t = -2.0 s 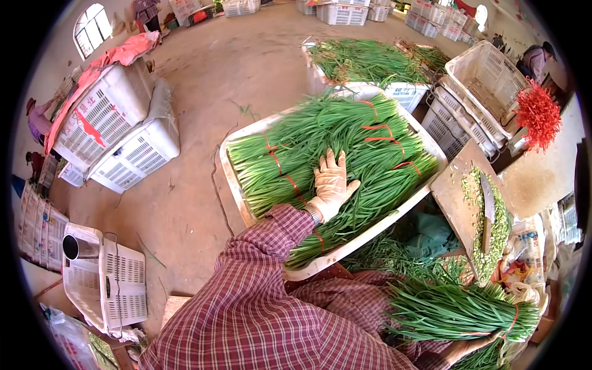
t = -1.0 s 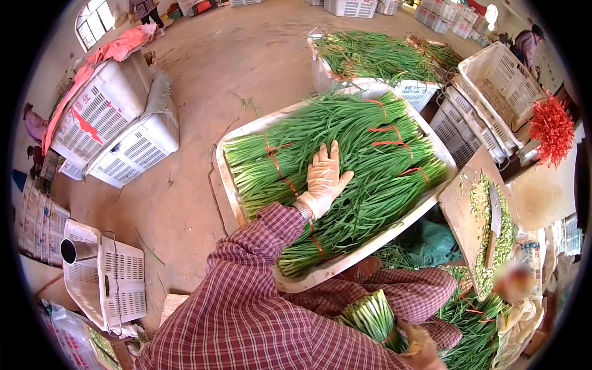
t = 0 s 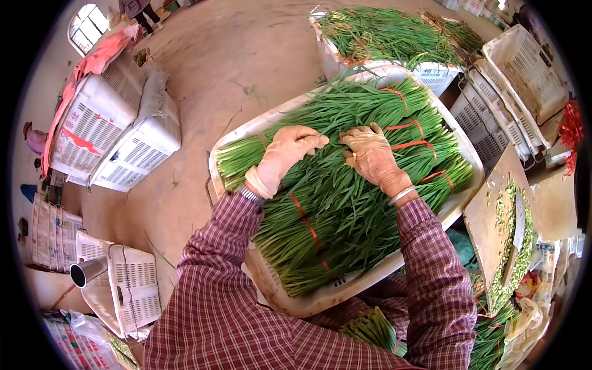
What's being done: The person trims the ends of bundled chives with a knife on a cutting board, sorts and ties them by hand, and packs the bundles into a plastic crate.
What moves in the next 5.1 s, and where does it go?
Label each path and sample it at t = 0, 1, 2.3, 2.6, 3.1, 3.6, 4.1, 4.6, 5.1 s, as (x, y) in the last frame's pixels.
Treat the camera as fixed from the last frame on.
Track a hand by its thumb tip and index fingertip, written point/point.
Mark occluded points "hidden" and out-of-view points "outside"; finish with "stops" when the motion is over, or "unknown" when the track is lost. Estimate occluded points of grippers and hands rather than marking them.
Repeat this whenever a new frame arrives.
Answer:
left hand: (318, 139)/(323, 141) (323, 136)/(319, 127) (260, 132)/(258, 126) (229, 129)/(232, 118) (330, 123)/(326, 118) (324, 108)/(323, 111) (339, 134)/(340, 114) (354, 162)/(347, 139) (340, 166)/(341, 155)
right hand: (346, 154)/(343, 143) (348, 156)/(344, 142) (347, 156)/(344, 142) (346, 155)/(344, 142) (346, 156)/(345, 141) (347, 155)/(345, 141) (347, 156)/(346, 141) (367, 132)/(357, 114) (349, 145)/(341, 133)

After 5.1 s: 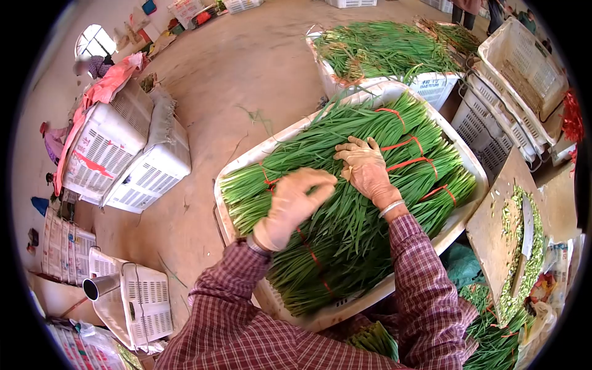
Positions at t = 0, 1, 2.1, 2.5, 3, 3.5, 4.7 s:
left hand: (333, 192)/(334, 181) (316, 142)/(315, 132) (343, 123)/(342, 120) (343, 129)/(341, 123) (346, 124)/(341, 124) (344, 121)/(339, 122) (252, 155)/(252, 138)
right hand: (345, 169)/(337, 157) (347, 164)/(337, 156) (341, 170)/(337, 157) (343, 168)/(338, 156) (344, 169)/(338, 156) (345, 169)/(339, 157) (353, 224)/(345, 209)

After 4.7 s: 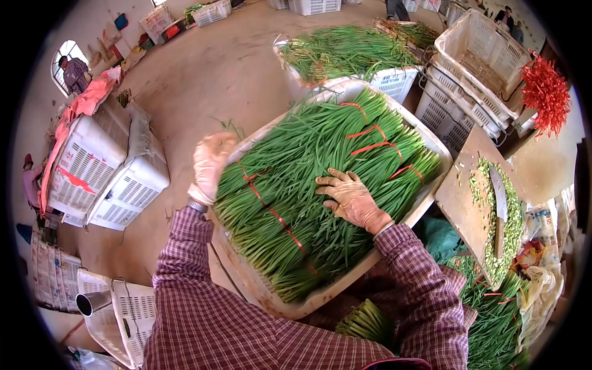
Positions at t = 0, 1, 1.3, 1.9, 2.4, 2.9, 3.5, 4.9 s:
left hand: (232, 152)/(232, 136) (242, 131)/(243, 120) (257, 137)/(259, 133) (265, 165)/(269, 155) (249, 153)/(248, 152) (307, 191)/(311, 175) (288, 180)/(297, 175) (376, 233)/(378, 223)
right hand: (328, 206)/(320, 192) (309, 182)/(297, 165) (337, 208)/(328, 192) (338, 210)/(329, 193) (337, 210)/(328, 194) (354, 235)/(348, 230) (360, 239)/(353, 232) (387, 222)/(384, 212)

